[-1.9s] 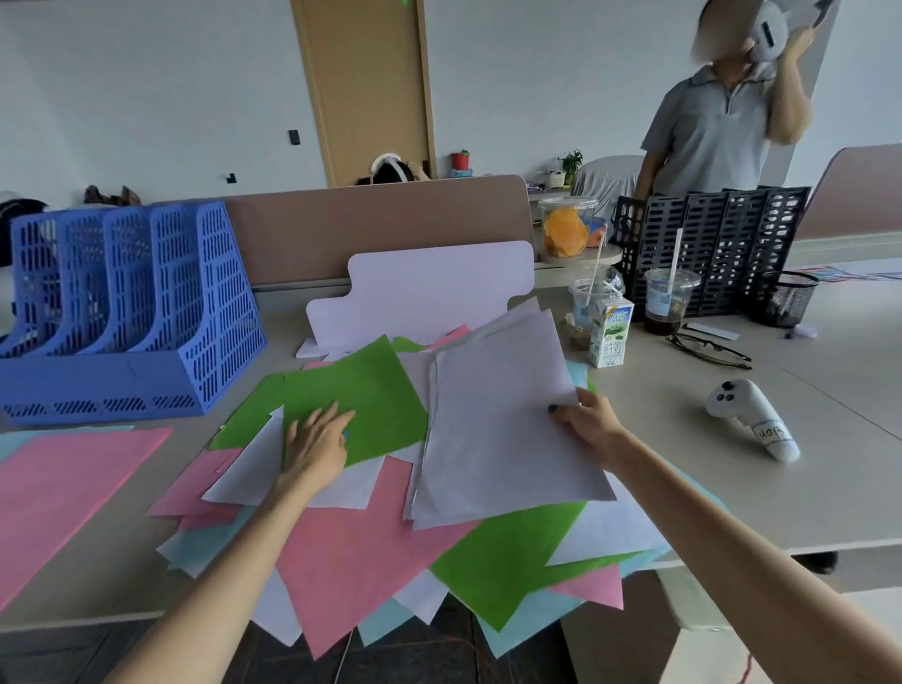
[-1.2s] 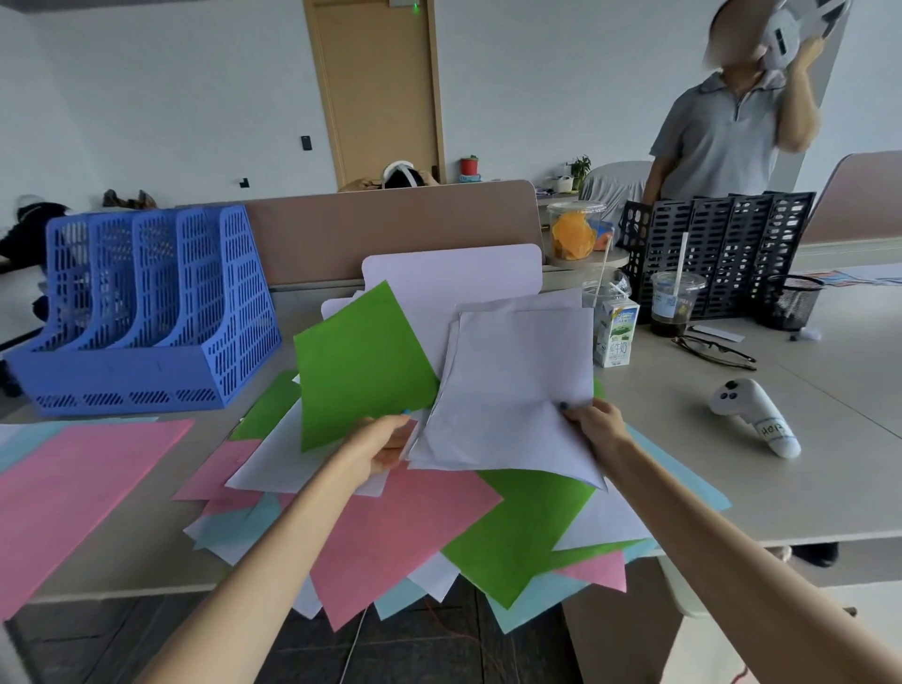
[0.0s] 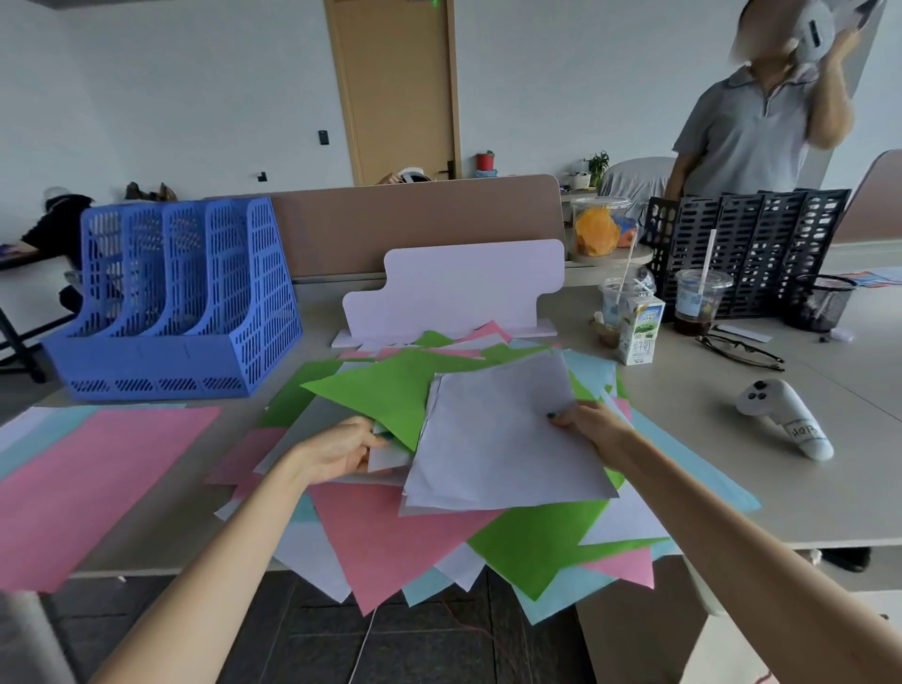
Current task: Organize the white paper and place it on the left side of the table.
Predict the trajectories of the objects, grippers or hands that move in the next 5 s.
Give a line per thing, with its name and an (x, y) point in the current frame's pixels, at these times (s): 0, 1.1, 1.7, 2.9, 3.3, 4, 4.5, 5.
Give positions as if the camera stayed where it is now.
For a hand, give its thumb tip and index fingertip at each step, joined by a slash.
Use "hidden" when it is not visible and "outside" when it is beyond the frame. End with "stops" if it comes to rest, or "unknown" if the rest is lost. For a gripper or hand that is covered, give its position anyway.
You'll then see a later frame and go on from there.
stack of white paper: (500, 437) (508, 385) (493, 390) (482, 428) (430, 422) (365, 432) stops
green paper sheets: (392, 391) (329, 396) (514, 397) stops
left hand: (390, 449)/(402, 441) (285, 426)/(296, 428) (378, 450)/(400, 441) (390, 430)/(410, 409) (372, 410)/(380, 411) (308, 423)/(293, 432) (314, 414)/(293, 415) (316, 410)/(305, 420)
right hand: (557, 426)/(547, 418) (564, 415)/(563, 407) (554, 411)/(549, 397) (528, 409)/(522, 398) (478, 403)/(476, 389) (421, 423)/(424, 422) (421, 421)/(434, 420) (415, 408)/(426, 409)

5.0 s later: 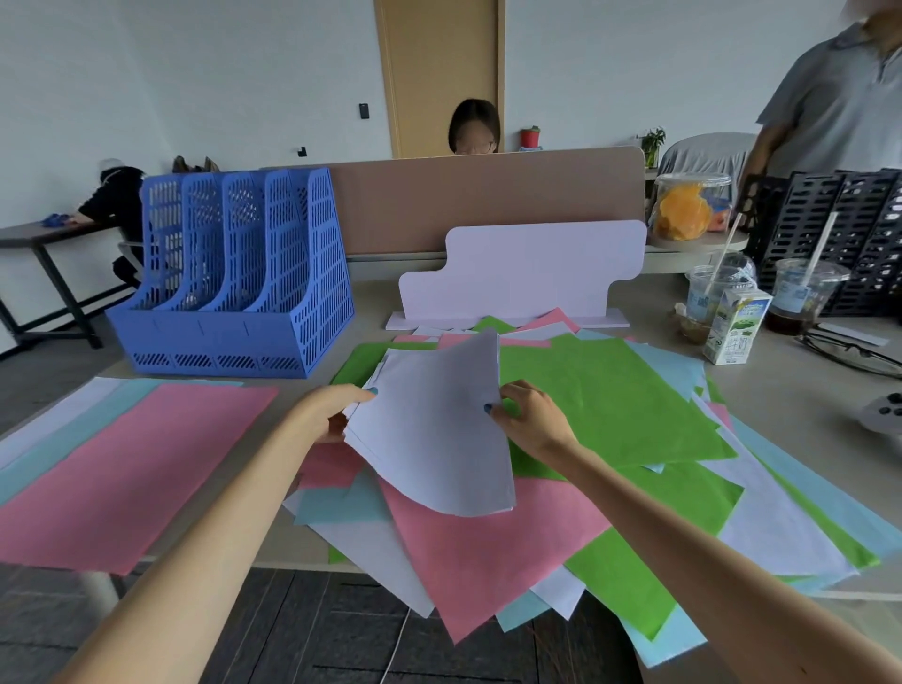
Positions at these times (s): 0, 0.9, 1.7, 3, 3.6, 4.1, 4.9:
stack of white paper: (437, 423) (389, 393) (400, 427) (349, 425) (438, 443) (477, 437) (537, 476)
left hand: (380, 398)/(366, 407) (315, 387)/(322, 378) (343, 407)/(342, 411) (288, 414)/(292, 397) (388, 404)/(395, 402) (402, 413)/(400, 413) (382, 594)/(410, 522)
right hand: (488, 403)/(497, 404) (505, 426)/(495, 399) (510, 435)/(485, 413) (434, 396)/(421, 414) (484, 400)/(487, 395) (541, 431)/(528, 420) (605, 477)/(589, 456)

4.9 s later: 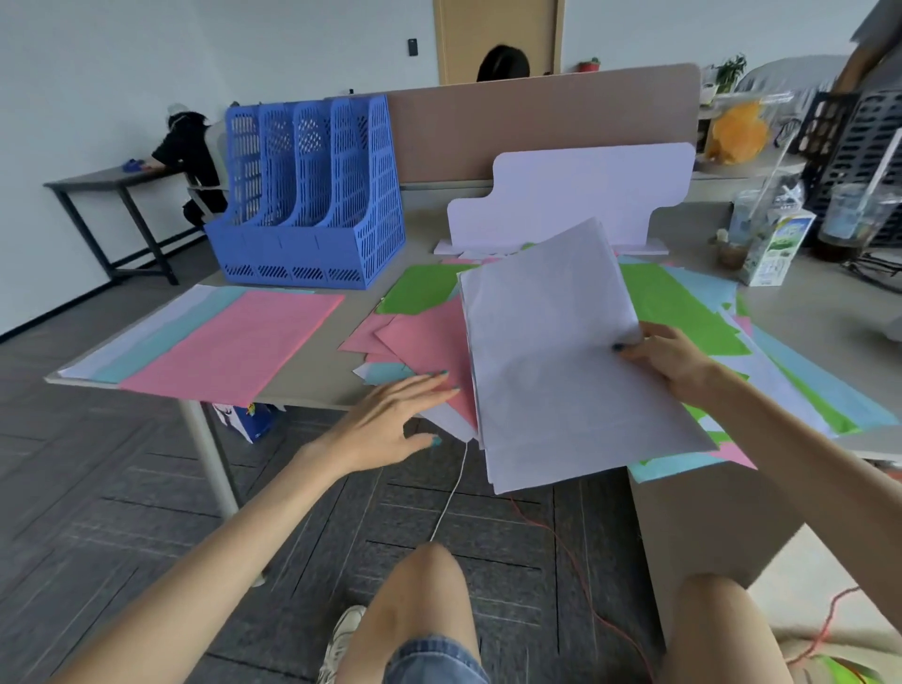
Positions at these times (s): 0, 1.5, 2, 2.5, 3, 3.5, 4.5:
stack of white paper: (564, 360) (601, 330) (627, 373) (636, 359) (585, 358) (587, 296) (586, 201)
white paper sheet: (451, 420) (449, 234) (502, 313) (552, 359) hidden hidden hidden
left hand: (432, 433)/(455, 383) (407, 108)/(400, 129) (489, 206)/(490, 220) (523, 278)/(528, 283) (550, 274)/(553, 246) (535, 277)/(536, 271) (546, 198)/(542, 183)
right hand: (623, 361)/(610, 343) (643, 320)/(634, 305) (631, 331)/(635, 305) (616, 310)/(622, 320) (632, 331)/(628, 324) (644, 294)/(645, 282) (620, 222)/(626, 213)

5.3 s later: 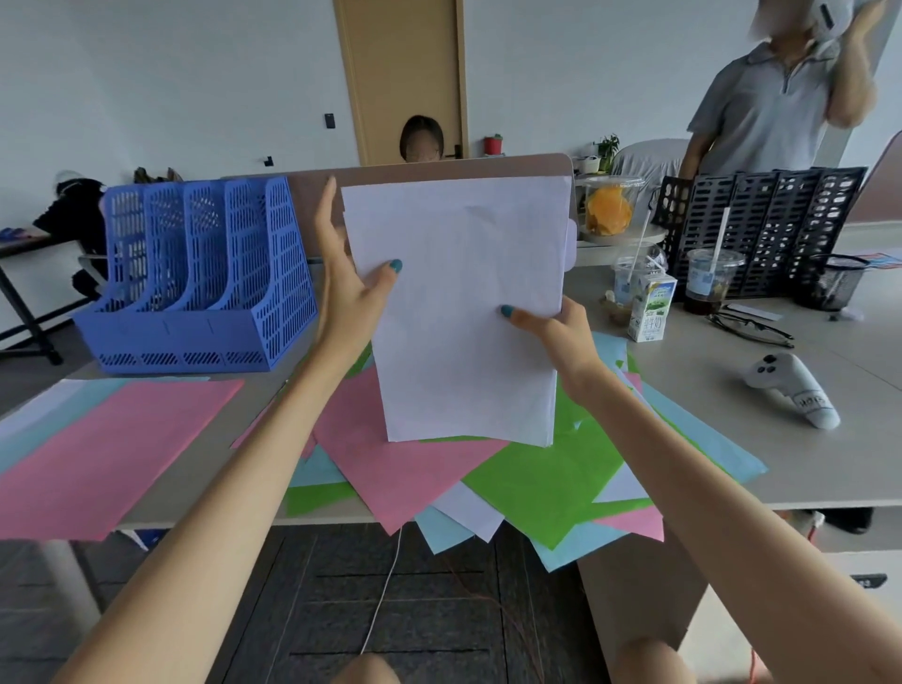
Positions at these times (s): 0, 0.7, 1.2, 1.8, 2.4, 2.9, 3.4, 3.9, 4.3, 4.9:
stack of white paper: (462, 310) (464, 321) (465, 323) (389, 339) (167, 418) (3, 440) outside outside outside outside
stack of pink paper: (110, 448) (110, 448) (110, 448) (110, 448) (110, 448) (110, 448) (110, 448) (110, 448) (110, 448) (228, 439)
stack of light blue paper: (54, 420) (54, 420) (54, 420) (54, 420) (54, 420) (54, 420) (54, 420) (54, 420) (54, 420) (34, 440)
left hand: (395, 265)/(342, 188) (395, 260)/(356, 196) (430, 337)/(429, 314) (358, 351)/(360, 336) (122, 427)/(144, 415) outside outside outside outside outside
right hand: (502, 310)/(514, 294) (506, 313)/(514, 294) (497, 353)/(503, 342) (432, 355)/(434, 348) (222, 415)/(237, 414) (83, 435)/(99, 431) outside outside outside outside

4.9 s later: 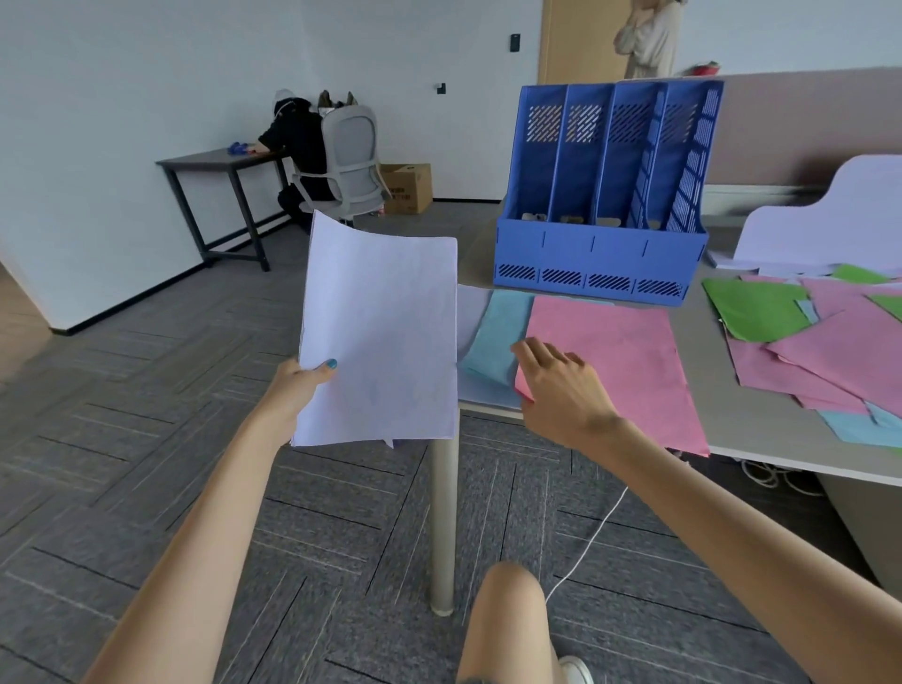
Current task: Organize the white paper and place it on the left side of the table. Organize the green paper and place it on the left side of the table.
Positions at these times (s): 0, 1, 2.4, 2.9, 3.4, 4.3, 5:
stack of white paper: (381, 336) (497, 336) (454, 326) (454, 326) (454, 326) (454, 326) hidden
green paper sheets: (888, 305) (888, 305) (888, 305) (888, 305) (888, 305) (888, 305) outside
stack of pink paper: (613, 369) (697, 403) (601, 358) stops
stack of light blue paper: (496, 338) (604, 284) (495, 325) stops
left hand: (338, 357)/(331, 351) (458, 341)/(448, 327) (479, 345)/(495, 344) (595, 360)/(610, 358) (761, 366)/(778, 368) outside/(900, 366) outside
right hand: (530, 390)/(516, 348) (670, 328)/(655, 321) (538, 415)/(533, 371) (646, 376)/(637, 366) (859, 392)/(826, 380) outside outside

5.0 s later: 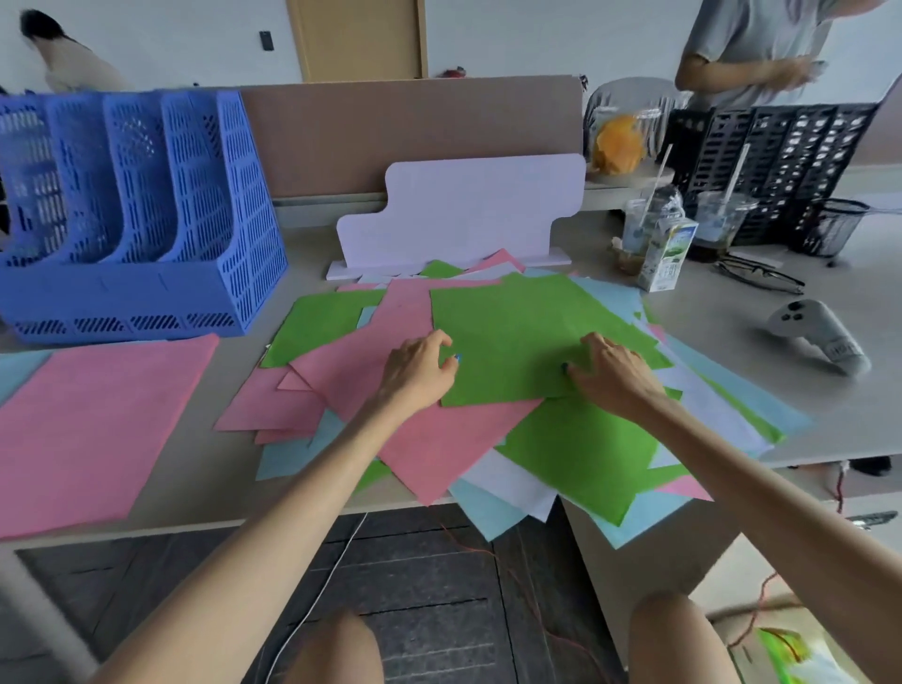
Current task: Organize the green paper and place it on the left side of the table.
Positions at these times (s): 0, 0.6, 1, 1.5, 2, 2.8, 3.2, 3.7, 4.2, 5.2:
green paper sheets: (521, 338) (527, 335) (538, 338) (543, 337) (549, 294) (547, 256) (518, 283) (501, 369) (483, 379) (477, 356)
green paper sheet: (589, 451) (589, 451) (589, 451) (589, 451) (589, 451) (589, 451) (589, 451) (589, 451) (589, 462) (648, 412)
left hand: (452, 353)/(446, 337) (464, 348)/(460, 327) (490, 343)/(480, 325) (503, 340)/(501, 318) (496, 330)/(481, 315) (486, 256)/(495, 266) (494, 333)/(473, 275) (465, 353)/(440, 341) (436, 362)/(409, 336) (429, 347)/(404, 331)
right hand: (568, 360)/(586, 338) (631, 340)/(630, 323) (631, 332)/(634, 326) (593, 324)/(610, 322) (628, 325)/(619, 299) (619, 303)/(619, 278) (608, 301)/(600, 291) (591, 352)/(599, 357) (592, 398)/(631, 378) (688, 345)/(686, 360)

